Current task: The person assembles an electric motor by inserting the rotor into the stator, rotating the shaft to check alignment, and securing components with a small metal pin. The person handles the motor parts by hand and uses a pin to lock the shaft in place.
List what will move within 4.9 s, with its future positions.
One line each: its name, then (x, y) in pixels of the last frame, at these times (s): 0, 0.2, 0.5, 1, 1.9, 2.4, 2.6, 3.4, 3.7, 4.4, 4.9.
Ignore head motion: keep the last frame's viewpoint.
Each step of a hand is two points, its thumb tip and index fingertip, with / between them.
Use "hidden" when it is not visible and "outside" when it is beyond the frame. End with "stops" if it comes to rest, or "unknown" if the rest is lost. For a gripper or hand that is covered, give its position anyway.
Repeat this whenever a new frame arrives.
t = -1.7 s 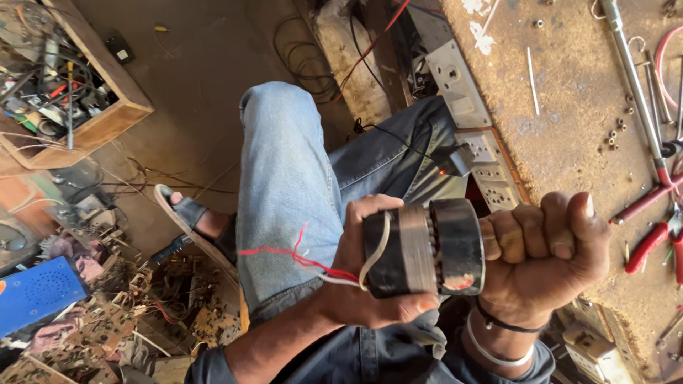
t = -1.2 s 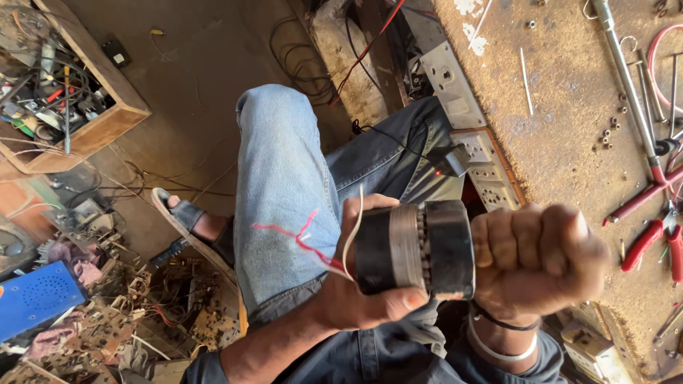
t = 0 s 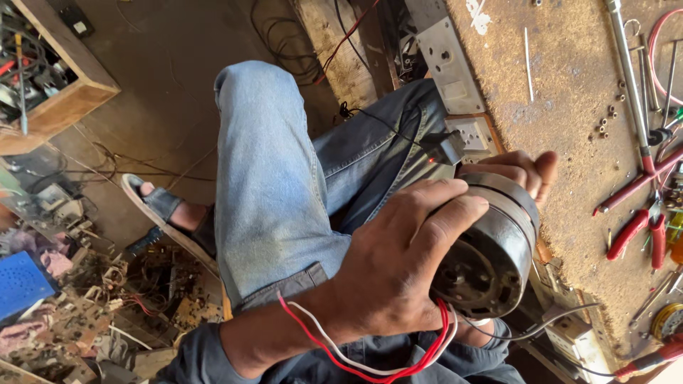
black electric motor with wires: (486, 243) (487, 241) (488, 241) (428, 210) (443, 237) (446, 222) (453, 227) (469, 269) (458, 288) (430, 205) (433, 200)
left hand: (500, 352)/(472, 203) (496, 348)/(473, 200) (498, 311)/(458, 184) (420, 262)/(415, 162) (434, 305)/(402, 175) (419, 269)/(397, 155) (430, 294)/(409, 161) (424, 316)/(412, 160) outside/(449, 217) (417, 219)/(396, 129) (358, 204)/(362, 110)
right hand: (552, 176)/(518, 180) (559, 178)/(522, 170) (569, 189)/(529, 158) (459, 286)/(583, 201) (444, 313)/(519, 210) (476, 304)/(573, 158) (485, 301)/(595, 162) (489, 372)/(520, 196) outside/(505, 214) (572, 259)/(447, 139) (501, 252)/(443, 155)

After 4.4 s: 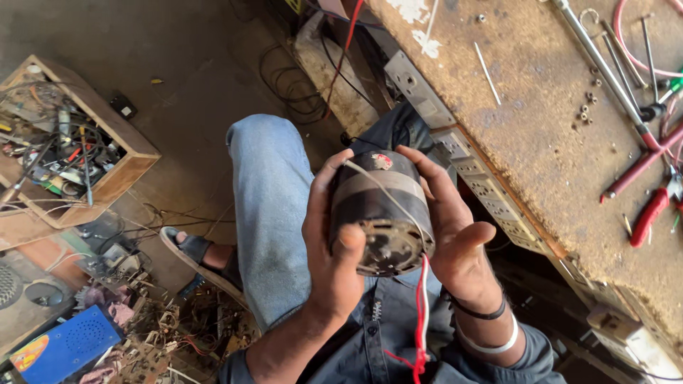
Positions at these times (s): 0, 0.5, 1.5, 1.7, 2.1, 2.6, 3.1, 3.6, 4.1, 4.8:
black electric motor with wires: (381, 213) (392, 207) (386, 261) (376, 262) (414, 275) (417, 279) (411, 285) (415, 288) stops
left hand: (350, 229)/(346, 153) (297, 227)/(314, 144) (418, 272)/(360, 214) (413, 280)/(330, 215) (432, 294)/(376, 198) (434, 293)/(364, 224) (416, 282)/(358, 237) (428, 291)/(361, 251) (438, 309)/(356, 270) (432, 313)/(358, 242)
right hand: (494, 237)/(403, 148) (463, 242)/(411, 162) (502, 280)/(470, 231) (443, 282)/(452, 264) (395, 334)/(432, 226) (378, 330)/(447, 230) (391, 352)/(438, 249) (372, 350)/(465, 246) (373, 350)/(469, 247) (369, 336)/(471, 227)

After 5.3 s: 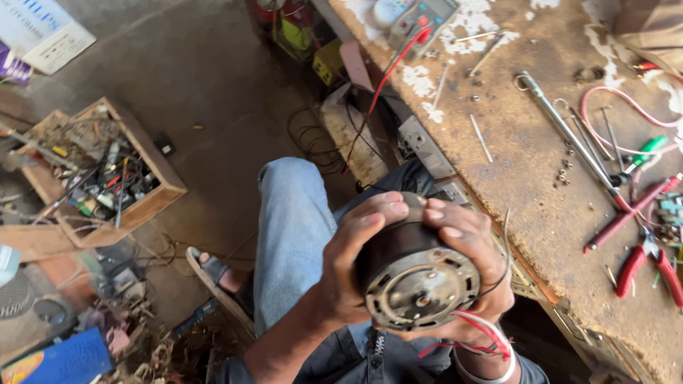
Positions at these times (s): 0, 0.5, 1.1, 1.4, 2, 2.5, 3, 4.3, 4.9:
black electric motor with wires: (416, 272) (416, 277) (421, 281) (420, 282) (425, 289) (429, 292) (435, 310) (408, 264) (405, 265)
left hand: (432, 284)/(380, 222) (433, 285)/(382, 220) (436, 289)/(394, 223) (430, 286)/(383, 234) (421, 303)/(409, 293) (430, 302)/(420, 298) (444, 338)/(431, 341) (418, 284)/(370, 236) (414, 280)/(356, 238)
right hand: (387, 326)/(452, 229) (392, 331)/(440, 234) (394, 338)/(445, 236) (412, 331)/(453, 245) (448, 331)/(487, 293) (481, 354)/(495, 299) (490, 359)/(500, 338) (359, 328)/(466, 238) (361, 343)/(456, 226)

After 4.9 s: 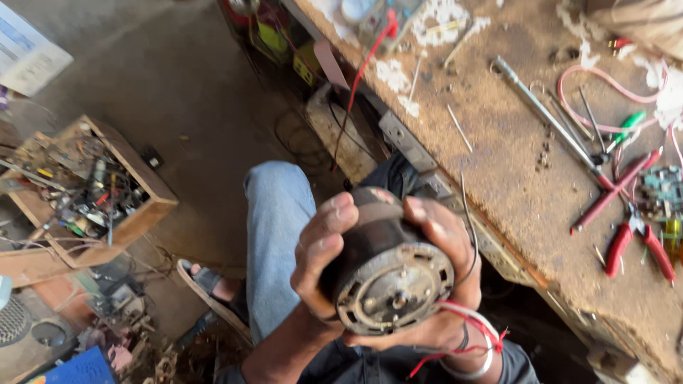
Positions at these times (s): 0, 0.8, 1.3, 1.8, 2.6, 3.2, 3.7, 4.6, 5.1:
black electric motor with wires: (386, 263) (406, 222) (408, 212) (403, 212) (398, 210) (399, 215) (400, 219) (413, 228) (424, 223)
left hand: (396, 277)/(334, 241) (439, 268)/(350, 180) (440, 257)/(355, 161) (433, 252)/(353, 163) (431, 254)/(355, 165) (433, 253)/(354, 173) (437, 261)/(354, 178) (449, 265)/(363, 202) (455, 283)/(363, 187)
right hand: (349, 344)/(432, 221) (410, 291)/(422, 141) (426, 244)/(416, 152) (423, 229)/(407, 162) (424, 227)/(403, 165) (424, 230)/(399, 174) (437, 238)/(400, 176) (453, 240)/(412, 192) (461, 251)/(427, 179)

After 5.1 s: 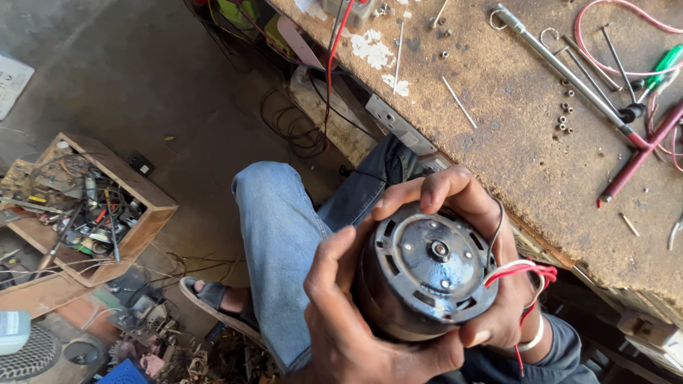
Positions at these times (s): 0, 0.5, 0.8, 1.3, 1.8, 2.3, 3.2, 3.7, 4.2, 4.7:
black electric motor with wires: (425, 272) (417, 266) (408, 276) (404, 299) (417, 285) (462, 282) (443, 284) (438, 267) (488, 159) (486, 187)
long thin metal pin: (592, 64) (592, 64) (592, 64) (592, 64) (592, 64) (592, 64) (592, 64) (631, 70) (669, 75) (621, 61)
left hand: (471, 335)/(345, 231) (444, 336)/(365, 215) (422, 321)/(369, 174) (409, 332)/(383, 198) (443, 366)/(369, 213) (385, 334)/(397, 237) (445, 361)/(414, 292) (458, 314)/(408, 212) (507, 193)/(477, 112) (493, 231)/(510, 157)
right hand: (476, 333)/(424, 204) (472, 342)/(417, 219) (468, 294)/(422, 220) (457, 311)/(430, 247) (450, 323)/(474, 287) (438, 306)/(486, 353) (466, 305)/(511, 254) (463, 364)/(483, 213) (626, 92)/(616, 75) (635, 53)/(645, 53)

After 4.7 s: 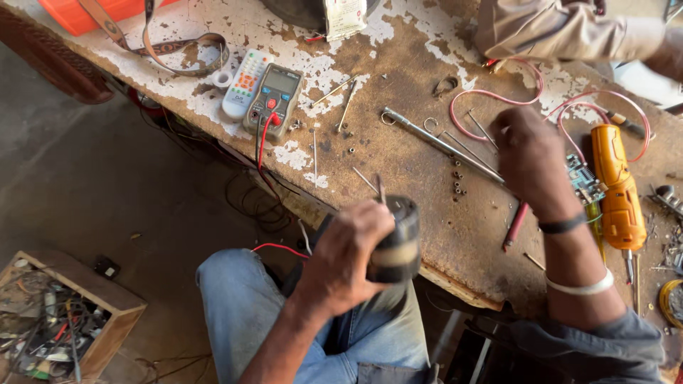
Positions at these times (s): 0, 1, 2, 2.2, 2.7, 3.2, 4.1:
black electric motor with wires: (386, 240) (389, 234) (374, 196) (380, 195) (375, 195) (373, 202) (369, 207)
long thin metal pin: (482, 129) (436, 180) (433, 169) (420, 178) hidden hidden hidden
left hand: (407, 276)/(389, 218) (397, 260)/(399, 235) (396, 234)/(333, 178) (395, 204)/(345, 163) (392, 210)/(349, 169) (384, 223)/(352, 174) (377, 215)/(351, 175)
right hand: (489, 124)/(497, 123) (453, 173)/(441, 192) (445, 171)/(441, 163) (436, 188)/(432, 184) (419, 190)/(427, 190) (416, 205)/(424, 206) (412, 210)/(421, 205)

